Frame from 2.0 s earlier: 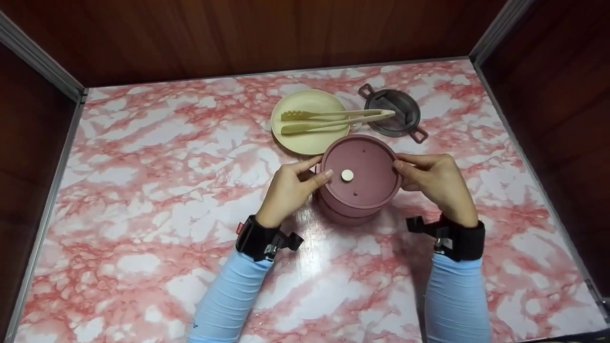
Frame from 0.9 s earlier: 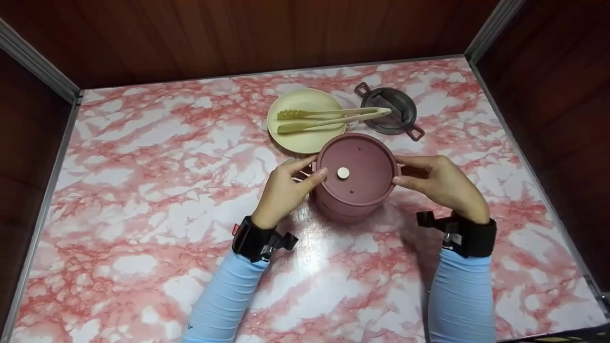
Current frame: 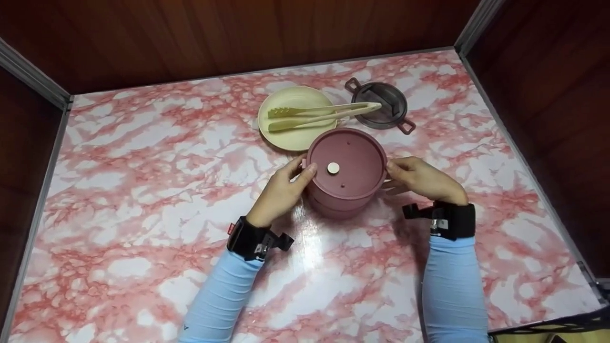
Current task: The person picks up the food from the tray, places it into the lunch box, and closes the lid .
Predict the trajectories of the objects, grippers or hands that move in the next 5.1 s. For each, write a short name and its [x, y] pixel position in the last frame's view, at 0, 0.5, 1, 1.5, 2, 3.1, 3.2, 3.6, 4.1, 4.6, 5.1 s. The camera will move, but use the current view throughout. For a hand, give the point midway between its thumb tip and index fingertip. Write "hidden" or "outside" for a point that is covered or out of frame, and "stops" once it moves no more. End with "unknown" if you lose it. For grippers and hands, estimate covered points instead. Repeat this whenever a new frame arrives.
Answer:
pink round lunch box: [345, 171] [327, 171] stops
left hand: [319, 155] [304, 156] [294, 157] [297, 161] [288, 158] [289, 175] [289, 176] [287, 156] [296, 159] stops
right hand: [382, 165] [366, 165] [365, 160] [361, 165] [365, 162] [365, 175] [363, 178] [376, 149] [359, 157] stops

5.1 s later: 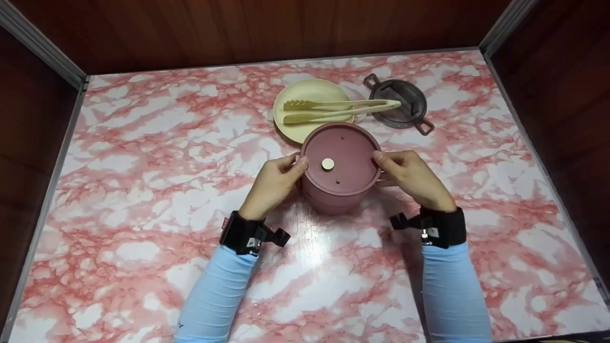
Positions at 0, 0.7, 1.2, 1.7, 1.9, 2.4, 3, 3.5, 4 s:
dark transparent lid with clips: [398, 103] [398, 103] [398, 103] [398, 103] [398, 103] [395, 102] [428, 98] [444, 60] [406, 73]
left hand: [313, 154] [313, 163] [312, 159] [319, 164] stops
right hand: [374, 156] [374, 148] [374, 148] [403, 116] [417, 90] [409, 92] [448, 92] [463, 44] [425, 53]

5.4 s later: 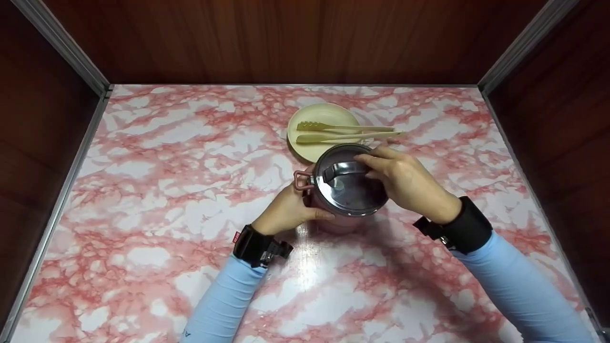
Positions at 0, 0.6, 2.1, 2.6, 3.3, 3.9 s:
left hand: [338, 188] [338, 188] [339, 192] [339, 192] [316, 168] [329, 175]
right hand: [366, 162] [365, 160] [355, 165] [355, 165] [404, 159] [393, 167]

